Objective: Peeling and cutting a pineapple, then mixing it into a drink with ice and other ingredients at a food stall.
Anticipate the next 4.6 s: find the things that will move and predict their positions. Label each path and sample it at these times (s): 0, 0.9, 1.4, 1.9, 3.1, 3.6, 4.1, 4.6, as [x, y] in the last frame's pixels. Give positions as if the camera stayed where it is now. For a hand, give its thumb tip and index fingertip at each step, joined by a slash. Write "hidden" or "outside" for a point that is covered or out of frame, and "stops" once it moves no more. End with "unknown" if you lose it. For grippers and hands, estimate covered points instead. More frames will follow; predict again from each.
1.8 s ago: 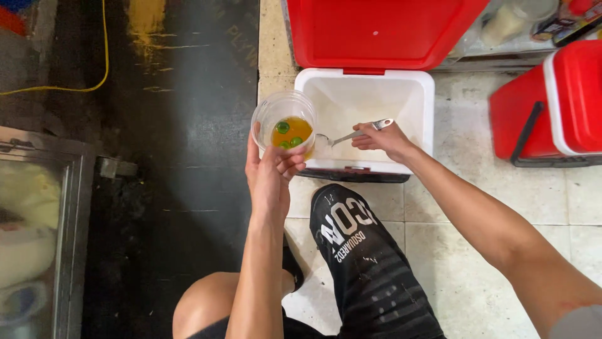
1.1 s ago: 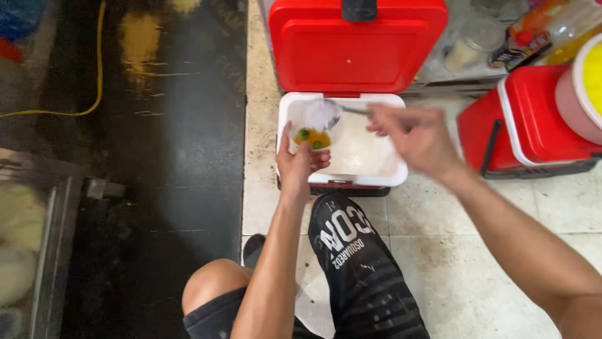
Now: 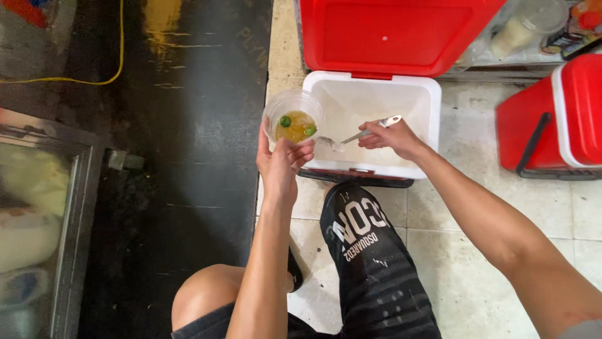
clear plastic cup of yellow drink: [293, 121] [302, 123] [285, 118] [281, 122] [284, 119] [291, 123] [292, 121] [327, 124]
metal ice spoon: [356, 137] [377, 83] [342, 122] [351, 129] hidden [348, 139] [362, 128] [377, 104]
left hand: [283, 138]/[266, 117] [290, 135]/[277, 113] [277, 134]/[256, 118] [272, 136]/[255, 119] [265, 125]/[287, 130] [284, 143]/[267, 122] [283, 138]/[267, 117] [319, 138]/[302, 114]
right hand: [368, 124]/[362, 128] [389, 102]/[386, 91] [347, 116]/[344, 117] [365, 114]/[358, 121] [374, 130]/[373, 127] [346, 134]/[346, 139] [383, 112]/[375, 117] [407, 107]/[395, 101]

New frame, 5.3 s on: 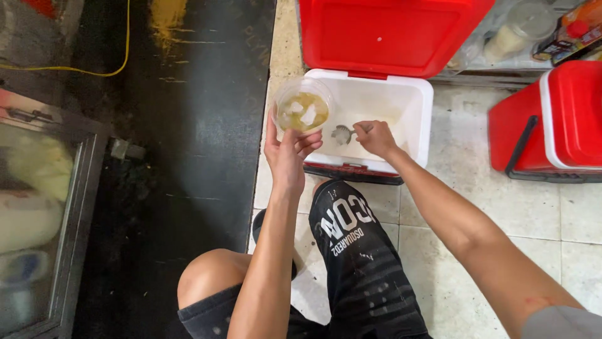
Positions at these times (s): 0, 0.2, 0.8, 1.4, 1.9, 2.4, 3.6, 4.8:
clear plastic cup of yellow drink: [304, 109] [297, 109] [318, 115] [285, 67] hidden hidden hidden hidden
metal ice spoon: [352, 132] [357, 132] [369, 100] hidden hidden hidden hidden hidden
red hinged cooler lid: [386, 36] [386, 36] [386, 36] [388, 15] hidden hidden hidden hidden
left hand: [293, 128]/[277, 105] [290, 130]/[273, 105] [308, 132]/[294, 107] [288, 150]/[251, 121] unknown
right hand: [355, 126]/[354, 129] [371, 119]/[366, 124] [383, 119]/[375, 105] [323, 103]/[319, 97] outside unknown

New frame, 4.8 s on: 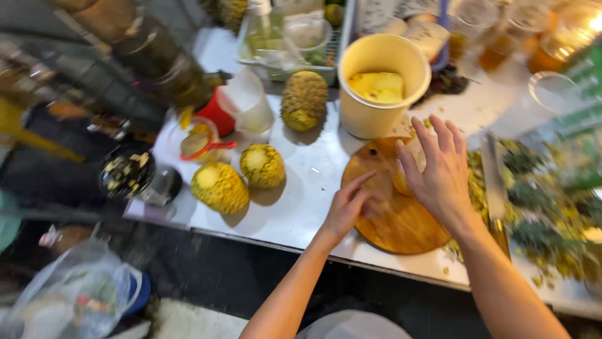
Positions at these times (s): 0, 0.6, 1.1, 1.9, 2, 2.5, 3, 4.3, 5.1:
clear plastic cup of yellow drink: [412, 168] hidden hidden [401, 162] stops
clear plastic cup lid: [420, 155] hidden hidden [369, 182] stops
small clear plastic bag: hidden hidden hidden [298, 170] [320, 186] [349, 203] [339, 191] [295, 199] [311, 205]
left hand: [367, 190]/[373, 172] [277, 230]/[280, 211] [332, 193]/[340, 173] [282, 165]/[287, 149] [283, 172]/[287, 154] [331, 204]/[340, 199] [324, 187]/[320, 172] [297, 197]/[291, 196] [304, 220]/[293, 186]
right hand: [397, 151]/[409, 123] [327, 68]/[338, 63] [407, 52]/[409, 58] [322, 158]/[323, 151] [337, 158]/[336, 160] [354, 180]/[346, 146] [356, 182]/[358, 175] [316, 212]/[317, 196] [320, 228]/[323, 202]

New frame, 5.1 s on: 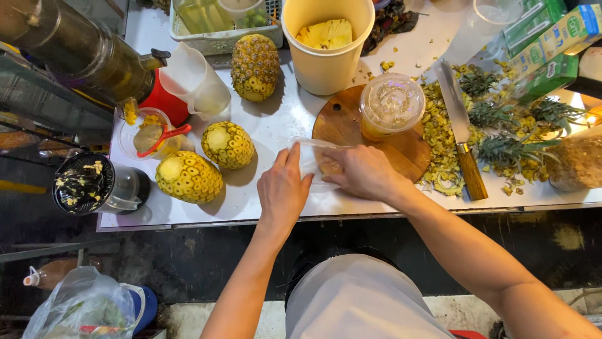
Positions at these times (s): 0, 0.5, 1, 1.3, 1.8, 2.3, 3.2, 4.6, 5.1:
clear plastic cup of yellow drink: [389, 108] [384, 118] [432, 77] [380, 128] [359, 146] [367, 145] [384, 162] hidden hidden
clear plastic cup lid: [392, 102] [391, 110] [455, 49] [413, 106] [379, 137] [391, 133] [422, 158] hidden hidden
small clear plastic bag: [315, 160] [332, 155] [368, 156] [364, 167] [337, 165] [352, 173] [357, 172] hidden hidden
left hand: [310, 176]/[294, 142] [325, 141]/[320, 123] [329, 105]/[360, 109] [304, 132]/[336, 125] [315, 140]/[307, 115] [338, 152]/[320, 127] [337, 159]/[293, 112] unknown
right hand: [328, 182]/[327, 156] [372, 148]/[366, 86] [423, 102]/[419, 14] [379, 143]/[381, 81] [347, 182]/[346, 121] [379, 168]/[385, 152] [401, 149]/[385, 126] outside unknown

